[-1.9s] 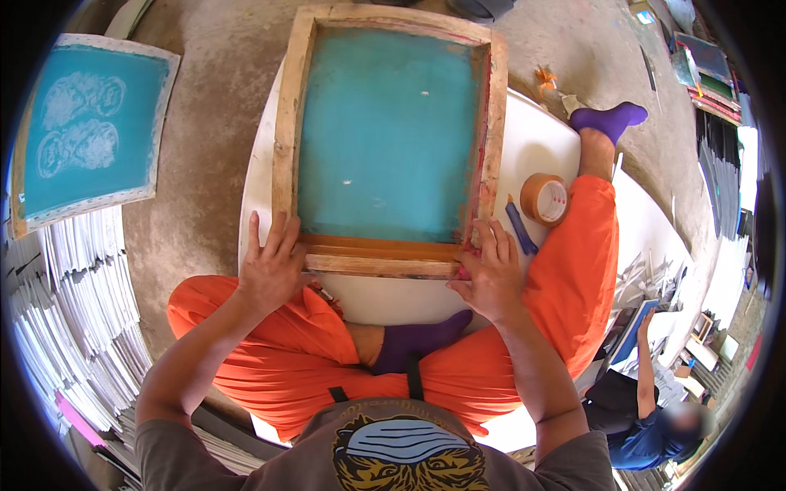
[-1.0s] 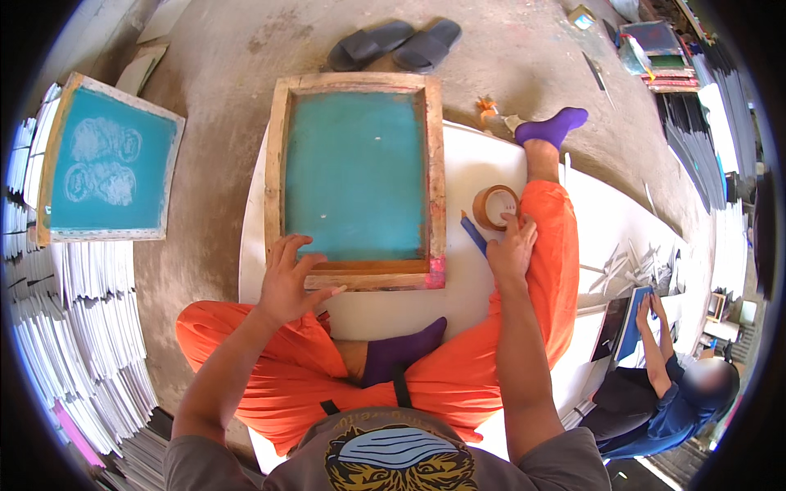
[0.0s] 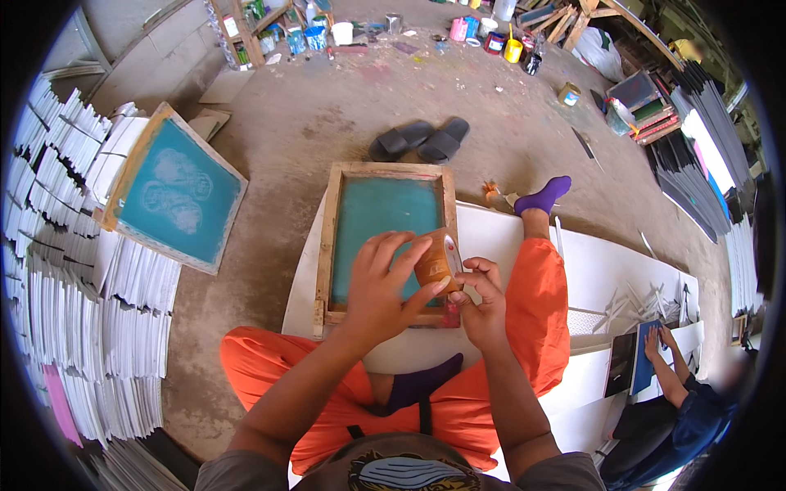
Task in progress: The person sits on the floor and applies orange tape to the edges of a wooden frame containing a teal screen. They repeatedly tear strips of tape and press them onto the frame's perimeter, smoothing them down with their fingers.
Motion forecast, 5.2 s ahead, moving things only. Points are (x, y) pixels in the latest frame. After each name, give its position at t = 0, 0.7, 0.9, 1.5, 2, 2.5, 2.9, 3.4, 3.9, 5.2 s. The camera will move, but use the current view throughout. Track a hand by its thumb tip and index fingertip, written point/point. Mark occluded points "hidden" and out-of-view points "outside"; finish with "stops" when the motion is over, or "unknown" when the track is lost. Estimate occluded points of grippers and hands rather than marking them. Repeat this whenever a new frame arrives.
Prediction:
orange tape roll: (437, 260) (423, 262) (421, 265) (419, 278) (415, 278) (413, 291) (408, 311) (414, 322) (421, 327) (448, 306)
left hand: (436, 286)/(427, 242) (424, 283)/(413, 263) (416, 276)/(407, 262) (403, 273)/(398, 268) (401, 280)/(396, 277) (394, 283)/(391, 267) (395, 294)/(394, 291) (395, 304)/(388, 304) (391, 312)/(386, 312) (364, 296)/(362, 299)
right hand: (451, 294)/(454, 279) (434, 297)/(437, 282) (432, 298)/(436, 285) (429, 306)/(430, 293) (428, 301)/(433, 289) (419, 308)/(424, 296) (417, 317)/(420, 307) (414, 338)/(418, 307) (415, 339)/(421, 316) (436, 318)/(443, 291)

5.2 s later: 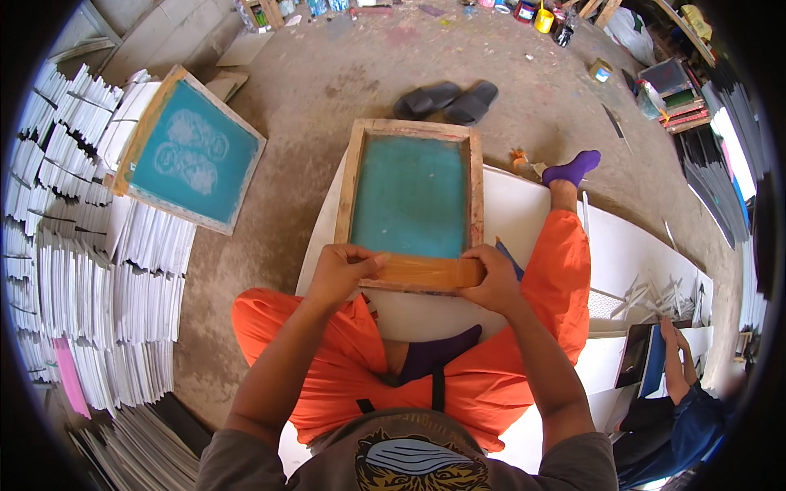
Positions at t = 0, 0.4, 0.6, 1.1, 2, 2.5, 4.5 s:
orange tape roll: (470, 273) (481, 284) (491, 284) (500, 282) (497, 286) (493, 282) (509, 283)
blue utility knife: (508, 257) (508, 257) (508, 257) (508, 257) (508, 257) (508, 257) (483, 288)
left hand: (383, 256)/(381, 260) (358, 257)/(357, 260) (349, 261)/(351, 263) (348, 265)/(349, 268) (341, 266)/(339, 268) stops
right hand: (457, 285)/(466, 257) (473, 297)/(473, 268) (477, 300)/(481, 268) (493, 299)/(498, 270) (490, 299)/(492, 278) (479, 301)/(487, 271) (485, 295)/(488, 278)

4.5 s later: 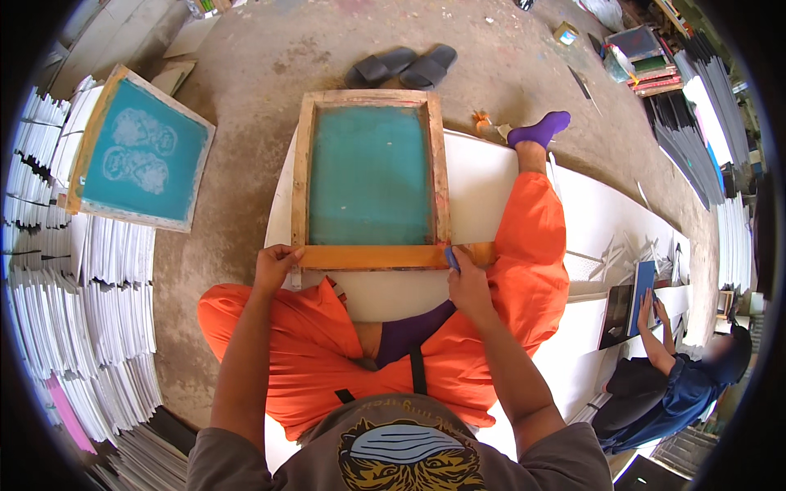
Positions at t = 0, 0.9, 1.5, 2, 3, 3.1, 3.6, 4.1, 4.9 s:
orange tape roll: (481, 254) (481, 254) (481, 254) (481, 254) (468, 218) (464, 222) (474, 240) (464, 236) (480, 234)
blue utility knife: (452, 259) (445, 253) (445, 258) (454, 273) (479, 216) (468, 220) (459, 219) (460, 209) (443, 237)
strip of orange tape: (372, 257) (370, 257) (371, 257) (370, 257) (370, 230) (369, 238) stops
left hand: (300, 249)/(298, 252) (300, 250)/(297, 253) (300, 249)/(298, 253) (298, 249)/(296, 252) (288, 232)/(286, 235) (290, 242)/(287, 246) (298, 245)/(295, 249) stops
right hand: (455, 266)/(456, 247) (448, 264)/(449, 243) (450, 275)/(450, 251) (452, 285)/(458, 262) (469, 235)/(480, 221) (464, 240)/(477, 226) (461, 245)/(473, 227) (462, 223)/(467, 213) (446, 245)/(447, 232)

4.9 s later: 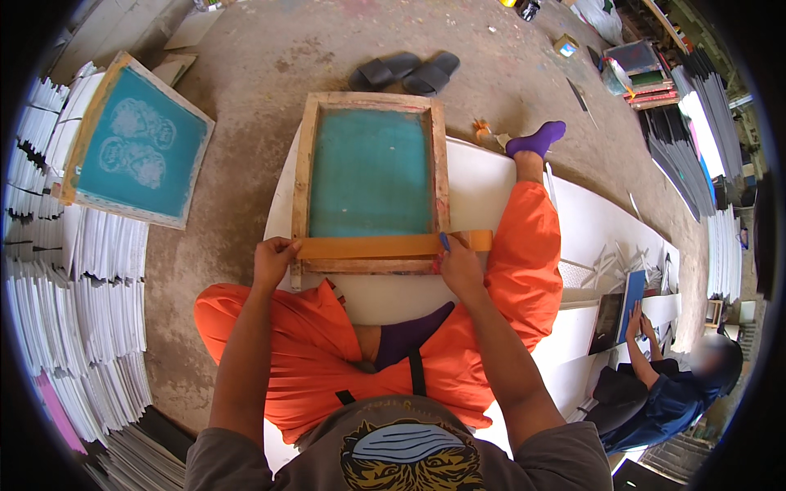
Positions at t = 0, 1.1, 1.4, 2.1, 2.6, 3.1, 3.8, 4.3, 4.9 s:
orange tape roll: (479, 241) (477, 223) (486, 189) stops
blue utility knife: (445, 243) (491, 219) (486, 197) (463, 233) stops
strip of orange tape: (370, 247) (336, 239) (329, 226) (251, 218) (228, 233) (167, 237) (166, 227) (215, 212) (269, 217)
left hand: (298, 242)/(295, 246) (268, 219)/(270, 219) (273, 204)/(275, 202) (216, 202)/(218, 199) (167, 223)/(168, 220) (110, 211)/(113, 210) (146, 204)/(149, 203) (157, 199)/(159, 198) (183, 212)/(185, 213)
right hand: (445, 251)/(446, 238) (482, 227)/(492, 222) (475, 203)/(488, 194) (325, 261)/(339, 234) (283, 259)/(293, 261) (295, 256)/(296, 251) (252, 242)/(254, 239) (260, 216)/(250, 236) (365, 202)/(364, 208)

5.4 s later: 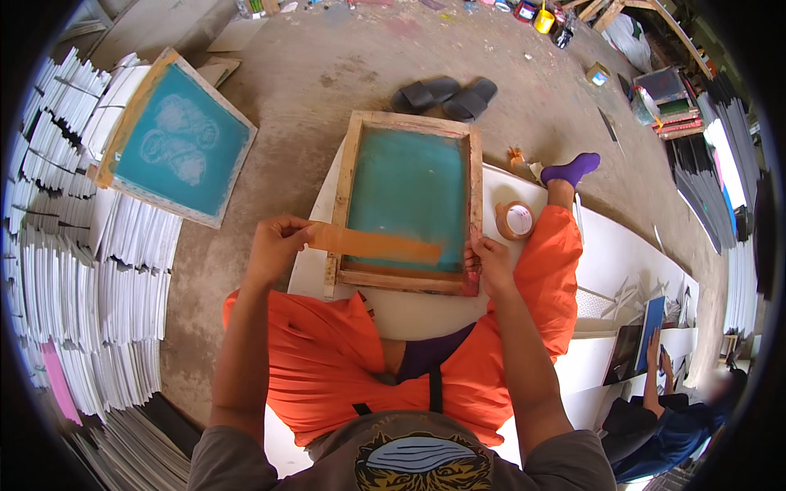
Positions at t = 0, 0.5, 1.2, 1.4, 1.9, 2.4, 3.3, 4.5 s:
strip of orange tape: (375, 245) (340, 225) (351, 227) (390, 234) (405, 261) (404, 271) (403, 265) (403, 283)
left hand: (312, 227)/(313, 227) (324, 206)/(321, 201) (281, 215)/(279, 212) (307, 229)/(304, 227) (341, 252)/(337, 248) (339, 261)/(333, 258) (338, 264)/(343, 254) (335, 280)/(344, 272)
right hand: (469, 241)/(466, 245) (393, 230)/(379, 235) (422, 233)/(419, 235) (465, 237)/(463, 239) (475, 268)/(477, 268) (474, 276)/(474, 270) (475, 275)/(471, 268) (468, 289)/(465, 284)

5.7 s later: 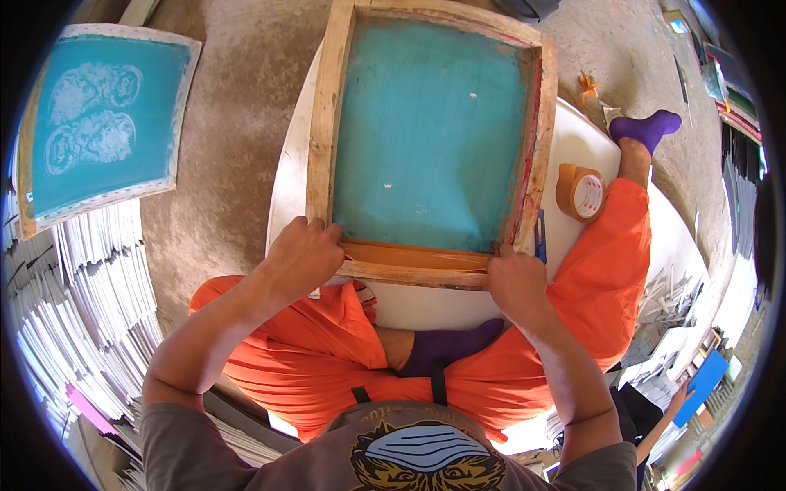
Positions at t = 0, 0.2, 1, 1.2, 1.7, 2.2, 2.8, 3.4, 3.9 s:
left hand: (324, 254)/(324, 253) (325, 255)/(323, 257) (330, 256)/(327, 258) (331, 257)/(327, 259) (324, 254)/(319, 259) (319, 259)/(340, 247) (391, 294)/(398, 255) (408, 289)/(412, 259) (411, 287)/(412, 260)
right hand: (500, 272)/(501, 273) (499, 269)/(501, 270) (498, 266)/(499, 267) (500, 269)/(500, 268) (498, 271)/(498, 270) (502, 279)/(502, 270) (463, 293)/(467, 262) (441, 296)/(447, 261) (426, 292)/(430, 260)

